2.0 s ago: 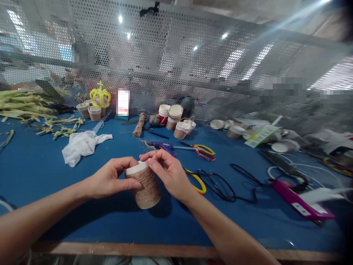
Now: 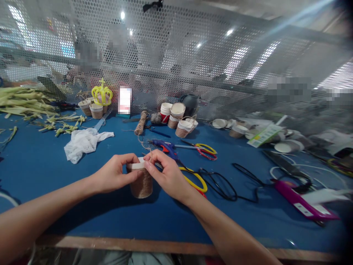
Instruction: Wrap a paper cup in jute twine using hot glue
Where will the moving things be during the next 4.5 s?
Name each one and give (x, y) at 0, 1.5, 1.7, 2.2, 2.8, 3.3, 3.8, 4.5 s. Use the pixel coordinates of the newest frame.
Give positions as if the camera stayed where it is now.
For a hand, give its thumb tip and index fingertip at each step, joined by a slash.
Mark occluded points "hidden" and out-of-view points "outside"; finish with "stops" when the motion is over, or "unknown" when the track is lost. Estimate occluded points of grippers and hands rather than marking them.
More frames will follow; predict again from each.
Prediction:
twine-wrapped paper cup: (140, 180) (155, 187) (153, 181) (147, 170) (151, 175) (152, 181) (150, 176) (145, 166)
blue hot glue gun: (167, 147) (167, 147) (167, 147) (179, 135) (175, 146) (159, 136) (183, 150) (179, 171)
left hand: (142, 171)/(136, 174) (148, 181)/(140, 183) (146, 174)/(139, 177) (142, 165)/(136, 171) (145, 177)/(140, 181) (144, 186)/(141, 189) (143, 175)/(140, 179) (140, 164)/(135, 168)
right hand: (147, 161)/(152, 168) (158, 143)/(158, 147) (169, 153)/(174, 155) (175, 148)/(176, 147) (161, 154)/(156, 149) (149, 149)/(147, 144) (169, 160)/(166, 157) (168, 179)/(179, 191)

